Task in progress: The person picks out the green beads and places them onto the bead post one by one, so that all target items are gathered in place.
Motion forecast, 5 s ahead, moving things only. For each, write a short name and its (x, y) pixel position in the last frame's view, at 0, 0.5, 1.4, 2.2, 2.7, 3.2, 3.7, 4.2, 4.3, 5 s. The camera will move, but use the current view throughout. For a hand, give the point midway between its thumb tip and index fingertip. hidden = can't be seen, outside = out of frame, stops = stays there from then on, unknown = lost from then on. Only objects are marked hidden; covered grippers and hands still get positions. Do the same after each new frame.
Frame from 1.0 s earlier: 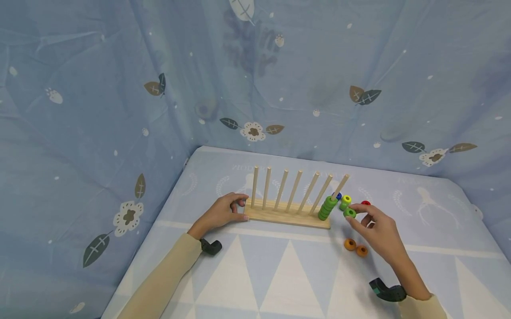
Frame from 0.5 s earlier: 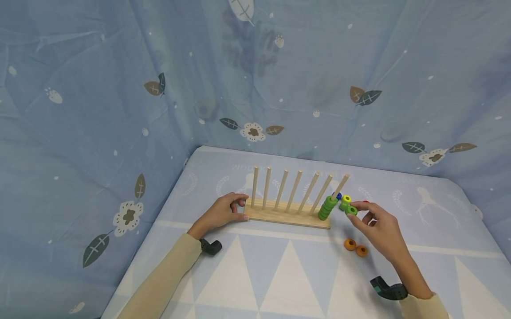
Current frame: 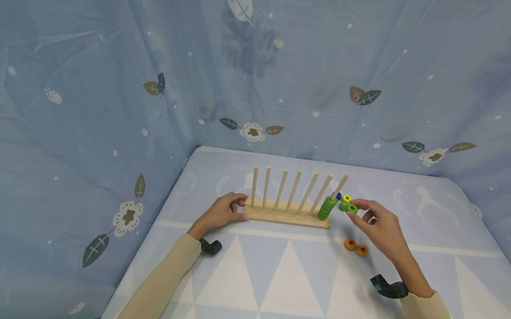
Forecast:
green wooden bead: (352, 209) (352, 207) (355, 201) (357, 193) (358, 190) (358, 186) (358, 183) (359, 180) stops
right hand: (348, 210) (349, 208) (351, 201) (354, 194) (356, 190) (356, 187) (356, 183) (356, 180) stops

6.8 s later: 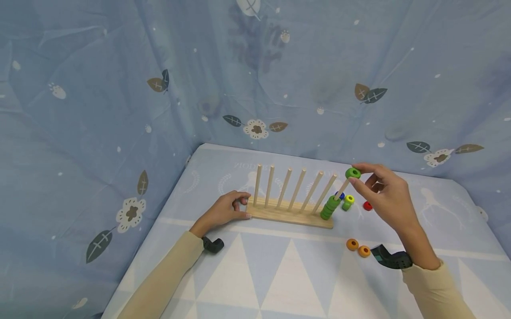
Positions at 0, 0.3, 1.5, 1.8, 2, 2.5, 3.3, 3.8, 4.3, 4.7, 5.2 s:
green wooden bead: (353, 174) (353, 175) (337, 196) stops
right hand: (351, 174) (350, 175) (356, 181) (356, 183) (357, 184) (354, 191) (352, 199) (350, 203) (349, 204) (346, 205) (345, 209)

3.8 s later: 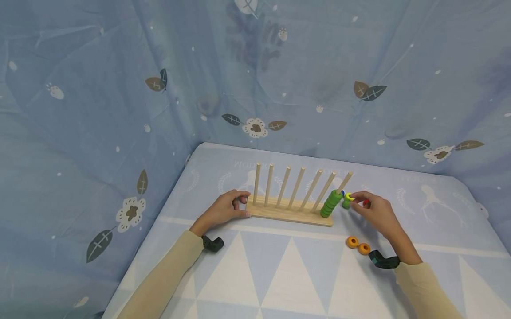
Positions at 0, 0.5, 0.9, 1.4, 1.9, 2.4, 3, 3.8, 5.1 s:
right hand: (349, 201) (349, 203) (346, 204) (345, 207) (349, 211) (347, 212) (348, 211) (350, 208) (352, 206)

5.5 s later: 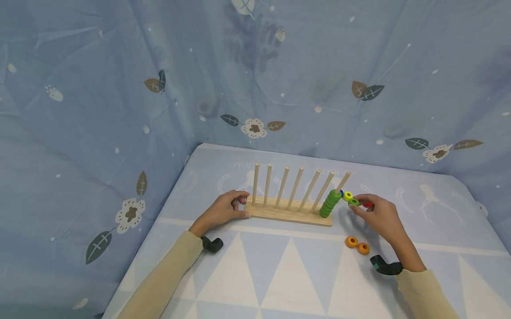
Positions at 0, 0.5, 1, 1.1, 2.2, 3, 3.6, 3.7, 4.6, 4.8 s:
green wooden bead: (354, 202) (355, 200) (355, 197) (355, 196) (359, 191) (359, 187) (361, 183) (361, 182) (363, 176) (362, 175)
right hand: (352, 204) (353, 201) (353, 198) (353, 198) (356, 192) (357, 187) (359, 183) (359, 182) (361, 176) (359, 175)

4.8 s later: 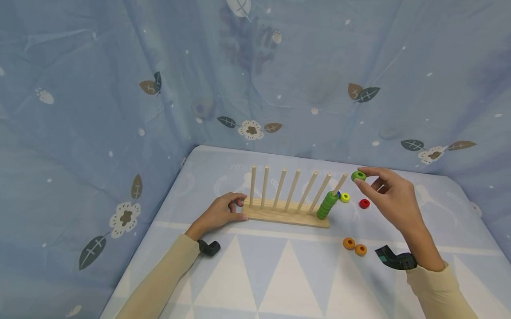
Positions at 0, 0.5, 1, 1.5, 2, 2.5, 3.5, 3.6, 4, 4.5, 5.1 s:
green wooden bead: (359, 176) (358, 173) (355, 171) (349, 173) (348, 172) (347, 173) (335, 192) stops
right hand: (356, 176) (355, 175) (353, 174) (348, 174) (346, 174) (345, 174) (346, 176) (347, 176) (350, 177) (351, 180) (347, 185)

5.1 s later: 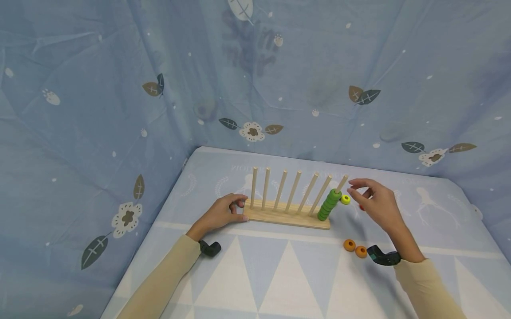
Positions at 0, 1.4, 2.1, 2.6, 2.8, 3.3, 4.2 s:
right hand: (348, 187) (335, 198) (331, 207) (331, 203) (331, 206) stops

